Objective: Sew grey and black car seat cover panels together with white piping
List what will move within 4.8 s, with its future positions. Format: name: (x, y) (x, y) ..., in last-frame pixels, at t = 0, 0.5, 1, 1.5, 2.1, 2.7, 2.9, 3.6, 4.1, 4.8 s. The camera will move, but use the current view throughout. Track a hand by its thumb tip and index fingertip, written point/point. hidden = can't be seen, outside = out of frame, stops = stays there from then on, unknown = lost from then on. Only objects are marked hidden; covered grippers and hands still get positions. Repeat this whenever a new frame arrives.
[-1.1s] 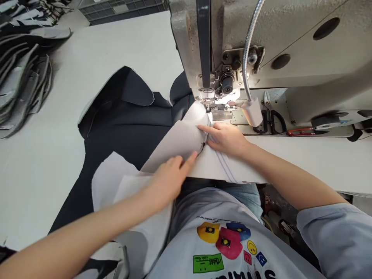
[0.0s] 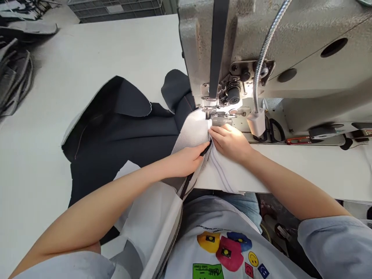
grey and black car seat cover: (145, 155) (146, 149) (146, 144) (143, 158) (87, 116) (124, 152) (126, 155) (139, 156) (142, 154) (142, 151)
white piping strip: (221, 170) (223, 169) (222, 167) (223, 173) (214, 164) (219, 162) (225, 168) (222, 169) (219, 167) (221, 170)
left hand: (200, 156)/(208, 142) (203, 143)/(209, 133) (201, 127)/(204, 120) (153, 181)/(149, 188) (136, 50)/(136, 60) (190, 160)/(199, 140) (196, 163)/(208, 141) (198, 161)/(208, 137) (198, 152)/(209, 126) (200, 147)/(207, 130)
right hand: (214, 137)/(208, 134) (214, 132)/(210, 130) (213, 132)/(207, 124) (209, 140)/(209, 144) (182, 126)/(177, 127) (194, 153)/(194, 166) (214, 156)/(213, 159) (214, 132)/(209, 127) (213, 134)/(206, 122) (212, 130)/(209, 127)

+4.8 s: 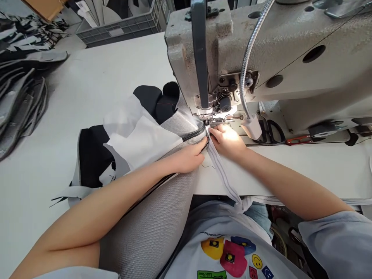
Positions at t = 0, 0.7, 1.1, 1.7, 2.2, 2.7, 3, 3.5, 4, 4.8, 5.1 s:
grey and black car seat cover: (145, 161) (143, 163) (141, 161) (138, 161) (137, 167) (139, 159) (138, 161) (140, 163) (139, 157) (133, 164) (129, 170)
left hand: (201, 153)/(207, 136) (203, 157)/(205, 140) (200, 150)/(207, 137) (202, 149)/(204, 133) (203, 151)/(208, 142) (206, 141)/(206, 139) (199, 157)/(201, 138) (199, 148)/(206, 144) (199, 142)/(206, 135) (198, 142)/(203, 137) (198, 142)/(201, 136)
right hand: (211, 135)/(209, 132) (214, 133)/(211, 130) (212, 135)/(206, 131) (229, 204)/(222, 213) (215, 138)/(212, 135) (211, 133)/(206, 128) (213, 133)/(208, 128) (211, 134)/(206, 132) (212, 133)/(207, 127) (213, 136)/(205, 130) (215, 138)/(205, 134)

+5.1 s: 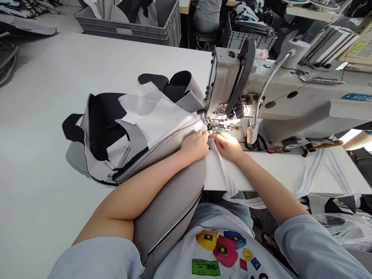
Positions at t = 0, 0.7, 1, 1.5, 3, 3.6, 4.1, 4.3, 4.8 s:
grey and black car seat cover: (145, 157) (119, 171) (120, 165) (124, 154) stops
white piping strip: (225, 172) (211, 170) (201, 174) (209, 169) (205, 173) stops
left hand: (204, 143)/(205, 138) (173, 167)/(179, 155) (171, 166)/(177, 152) (220, 88)/(220, 90) (229, 67)/(226, 77) (233, 75)/(224, 89) (207, 158)/(201, 161) (191, 222)/(186, 220) (214, 151)/(217, 146)
right hand: (217, 141)/(208, 137) (212, 165)/(209, 173) (210, 176)/(202, 183) (210, 160)/(197, 156) (228, 130)/(241, 105) (223, 134)/(243, 104) (224, 135)/(244, 104) (223, 134)/(240, 106) (221, 144)/(212, 141)

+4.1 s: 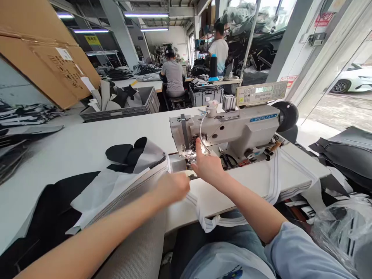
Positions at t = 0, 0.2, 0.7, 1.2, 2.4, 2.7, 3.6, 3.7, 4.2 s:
red-handled thread snips: (244, 162) (244, 162) (244, 162) (244, 162) (244, 162) (244, 162) (251, 166) (253, 167) (205, 177)
left hand: (185, 187)/(182, 191) (189, 266)/(185, 267) (188, 179)/(192, 174) (193, 144)/(187, 159) (190, 157)/(190, 165) (193, 177)/(197, 176) (193, 173)/(195, 175) (191, 171)/(193, 173) (189, 168)/(191, 169)
right hand: (194, 164)/(199, 140) (192, 164)/(197, 142) (196, 171)/(190, 172) (197, 179)/(196, 184) (197, 184)/(200, 189) (213, 184)/(215, 190) (249, 170)/(252, 169) (252, 171)/(253, 169) (205, 173)/(200, 177)

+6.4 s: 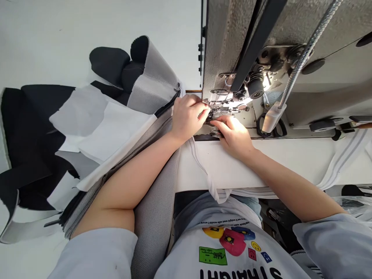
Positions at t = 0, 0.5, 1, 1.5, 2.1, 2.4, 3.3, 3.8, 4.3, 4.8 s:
left hand: (206, 108)/(206, 111) (206, 106)/(204, 106) (205, 106)/(203, 107) (207, 107)/(206, 107) (207, 110)/(206, 108) (210, 124)/(214, 125) (199, 111)/(200, 120) stops
right hand: (224, 133)/(211, 124) (225, 133)/(212, 123) (226, 133)/(214, 122) (222, 128)/(212, 111) (223, 130)/(213, 113) (229, 140)/(213, 126) stops

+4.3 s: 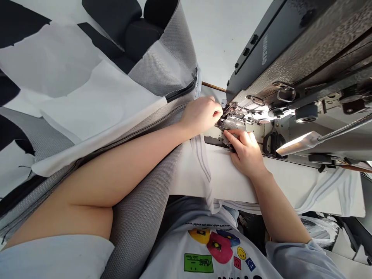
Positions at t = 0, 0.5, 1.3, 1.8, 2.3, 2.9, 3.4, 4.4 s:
grey and black car seat cover: (99, 124) (99, 124) (99, 124) (99, 124) (99, 124) (99, 124) (76, 123) (130, 137)
white piping strip: (205, 170) (205, 170) (205, 170) (205, 170) (205, 170) (205, 170) (199, 180) (215, 181)
red-handled thread snips: (227, 144) (228, 144) (225, 138) (231, 173) (231, 137) (222, 137) (192, 155) (212, 152)
left hand: (216, 112)/(213, 121) (214, 112)/(214, 121) (220, 112)/(218, 118) (218, 107)/(218, 112) (213, 138)/(215, 120) (209, 152)/(211, 142) (176, 123)/(187, 118) (210, 125)/(216, 125)
right hand: (236, 149)/(222, 131) (236, 149)/(222, 131) (230, 136)/(224, 117) (234, 164)/(222, 153) (236, 141)/(236, 137) (230, 138)/(229, 136) (192, 153)/(181, 136) (219, 150)/(213, 142)

